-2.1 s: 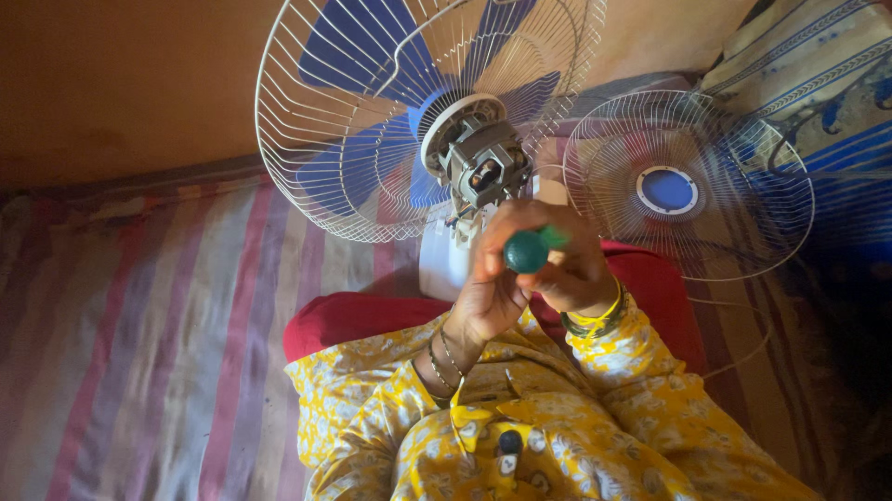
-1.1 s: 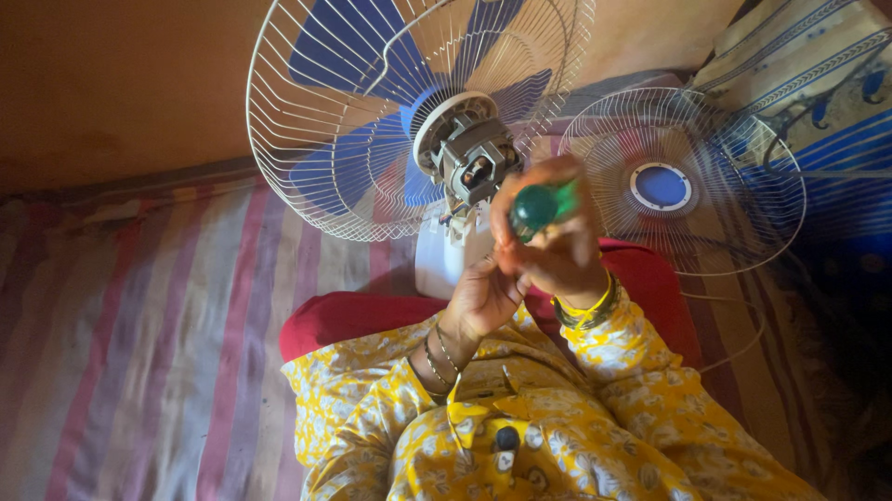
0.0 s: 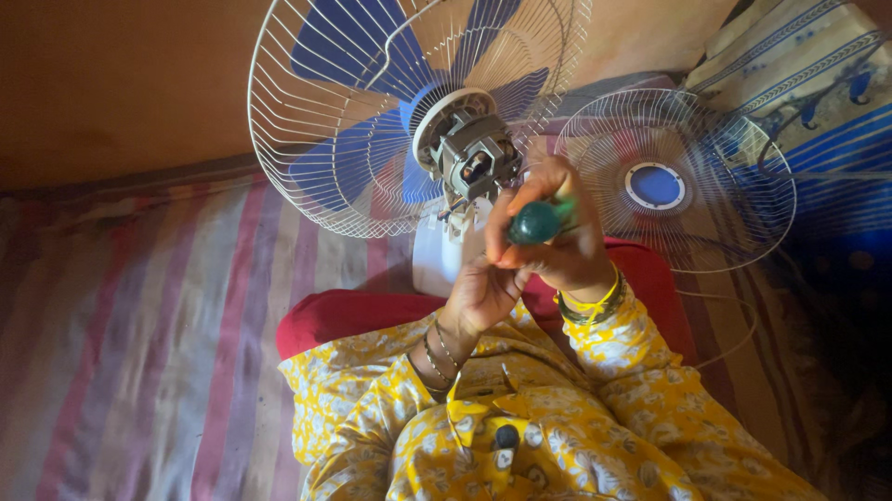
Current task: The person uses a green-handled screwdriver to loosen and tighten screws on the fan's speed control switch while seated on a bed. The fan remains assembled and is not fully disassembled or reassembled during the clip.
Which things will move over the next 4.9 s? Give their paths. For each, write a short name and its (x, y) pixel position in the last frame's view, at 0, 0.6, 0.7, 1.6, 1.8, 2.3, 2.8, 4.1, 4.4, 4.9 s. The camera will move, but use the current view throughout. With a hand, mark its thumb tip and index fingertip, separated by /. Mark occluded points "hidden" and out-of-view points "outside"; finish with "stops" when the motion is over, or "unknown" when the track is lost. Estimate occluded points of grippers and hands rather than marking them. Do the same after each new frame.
green-handled screwdriver: (532, 225) (497, 242) (479, 255) (478, 272) (477, 275) (477, 278) (549, 287) (597, 346) (484, 332) (494, 300)
black switch with white knob: hidden hidden (543, 211) (528, 211) (529, 211) (528, 211) stops
left hand: (500, 245)/(508, 210) (479, 242)/(509, 232) (490, 244)/(517, 231) (499, 243)/(518, 228) (502, 253)/(521, 233) (505, 256)/(524, 237) (487, 244)/(501, 230) (457, 240)/(457, 240) (443, 253)/(458, 245) (444, 260)/(471, 259)
right hand: (501, 263)/(522, 204) (481, 273)/(478, 247) (473, 277)/(471, 253) (476, 289)/(472, 267) (475, 290)/(471, 268) (474, 293)/(472, 267) (570, 313)/(538, 289) (592, 401)/(541, 356) (476, 365)/(469, 332) (480, 347)/(464, 313)

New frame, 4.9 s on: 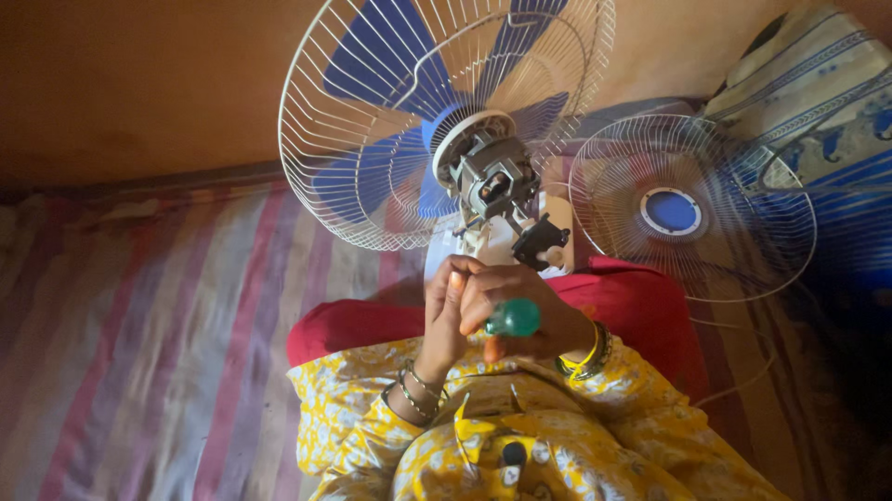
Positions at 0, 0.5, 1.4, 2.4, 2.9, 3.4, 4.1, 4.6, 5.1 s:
green-handled screwdriver: (507, 319) (513, 304) (507, 305) (509, 292) (511, 286) (509, 295) stops
left hand: (456, 275)/(482, 275) (445, 285)/(490, 286) (440, 294)/(491, 274) (444, 313)/(510, 279) (469, 327)/(510, 284) (477, 336)/(509, 306) (482, 334)/(507, 293) (464, 324)/(488, 286) (448, 325)/(508, 312)
right hand: (492, 366)/(476, 330) (505, 347)/(475, 321) (495, 353)/(468, 324) (498, 335)/(466, 308) (494, 330)/(464, 306) (492, 337)/(471, 314) (479, 340)/(465, 316) stops

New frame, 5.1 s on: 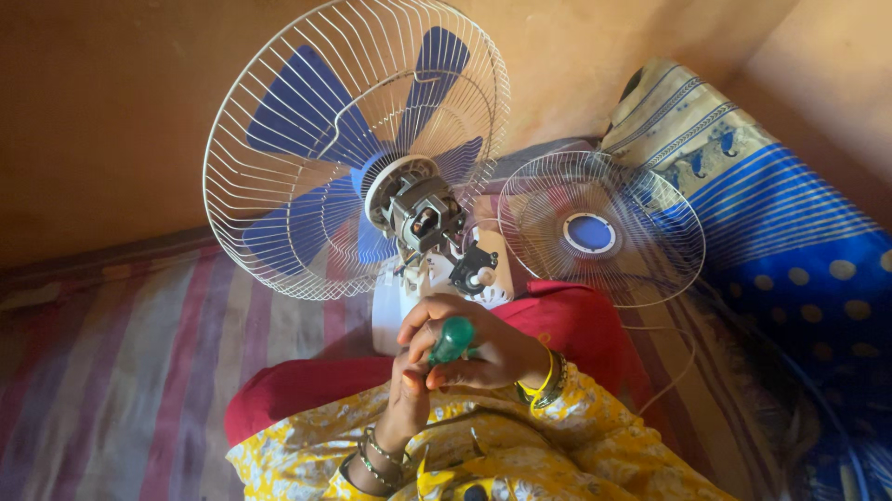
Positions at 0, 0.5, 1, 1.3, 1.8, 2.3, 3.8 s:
green-handled screwdriver: (450, 341) (445, 344) (442, 347) (441, 348) (446, 353) (451, 356) (531, 217)
black switch with white knob: (472, 269) (472, 269) (472, 269) (472, 269) (472, 269) (472, 269) (462, 298)
left hand: (402, 380)/(460, 353) (398, 386)/(457, 360) (399, 388)/(453, 363) (398, 391)/(456, 360) (404, 391)/(452, 359) (422, 389)/(447, 356) (481, 304)/(439, 256)
right hand: (430, 392)/(417, 364) (426, 397)/(415, 368) (424, 400)/(410, 374) (424, 405)/(411, 375) (427, 409)/(414, 379) (427, 403)/(422, 368) (477, 227)/(587, 175)

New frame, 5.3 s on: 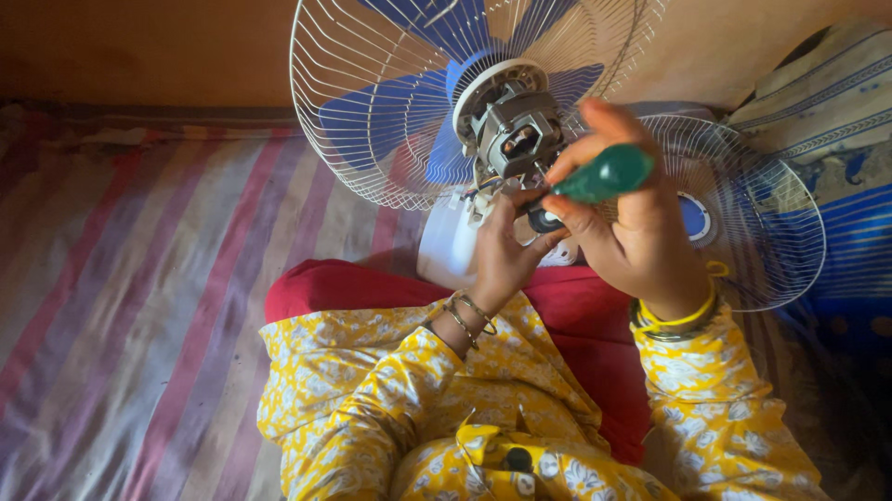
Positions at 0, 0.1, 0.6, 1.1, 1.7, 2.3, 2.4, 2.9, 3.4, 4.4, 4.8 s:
green-handled screwdriver: (590, 181) (592, 182) (650, 149) (641, 158) (648, 156) (664, 162) (635, 147) (662, 157) (658, 167) (652, 208) (614, 175)
black switch with white knob: (546, 216) (547, 214) (556, 212) (559, 210) (564, 216) (565, 216) (568, 212) (565, 220) stops
left hand: (569, 232)/(537, 192) (570, 230)/(536, 191) (570, 231)/(540, 192) (570, 230)/(541, 191) (573, 237)/(551, 192) stops
right hand: (552, 198)/(599, 111) (556, 201)/(597, 108) (610, 170)/(756, 91) (597, 177)/(710, 112) (605, 185)/(677, 112) (731, 175)/(616, 171) (713, 155)/(627, 107) (769, 157)/(627, 188) (692, 207)/(631, 139) (708, 176)/(635, 212) (656, 195)/(609, 139)

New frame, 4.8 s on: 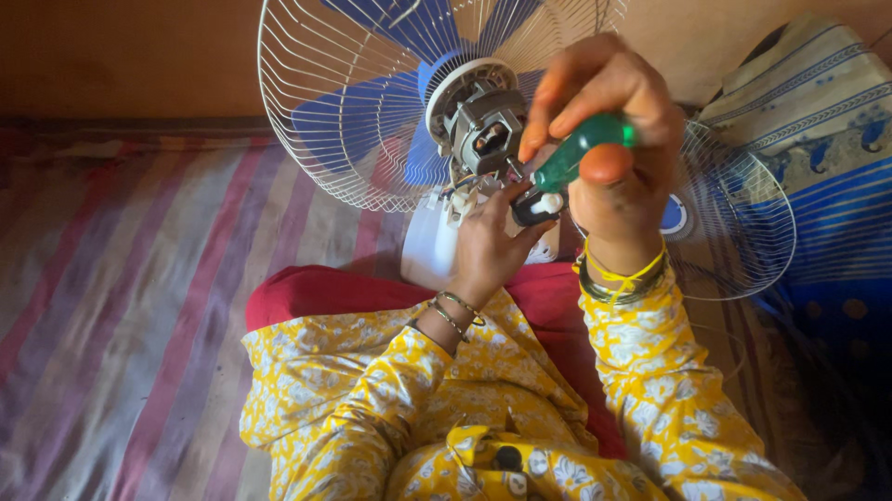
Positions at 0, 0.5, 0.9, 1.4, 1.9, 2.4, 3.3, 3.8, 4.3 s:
green-handled screwdriver: (574, 156) (589, 134) (586, 175) (570, 181) (557, 125) (573, 158) (587, 128) (581, 123) (547, 176)
left hand: (551, 224)/(526, 185) (550, 220)/(520, 185) (550, 227)/(522, 203) (545, 222)/(521, 185) stops
right hand: (609, 169)/(570, 125) (549, 128)/(603, 96) (593, 209)/(541, 202) (502, 160)/(545, 141) (497, 147)/(527, 99) (539, 182)/(537, 124) (534, 102)/(613, 60) (539, 156)/(581, 90) (543, 203)/(525, 153)

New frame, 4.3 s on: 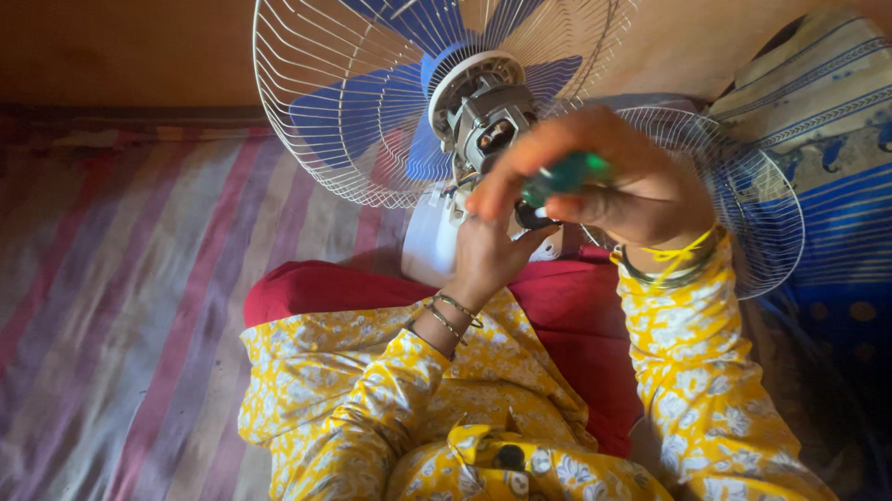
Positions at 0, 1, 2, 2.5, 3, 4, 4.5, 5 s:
green-handled screwdriver: (556, 177) (563, 143) (610, 147) hidden hidden (535, 142) (586, 108) (578, 116)
black switch with white knob: (534, 213) (533, 210) (547, 194) (551, 205) (541, 209) (524, 212) (546, 203) (537, 211)
left hand: (550, 232)/(525, 181) (551, 226)/(521, 191) (567, 227)/(525, 179) (563, 231)/(535, 185) (559, 230)/(534, 185) (552, 222)/(520, 191) (557, 231)/(527, 186) (559, 226)/(529, 184)
right hand: (552, 204)/(533, 153) (511, 169)/(538, 150) (651, 112)/(619, 143) (629, 79)/(625, 135) (591, 144)/(592, 173) (506, 183)/(511, 175) (554, 108)/(552, 90) (668, 97)/(573, 96)

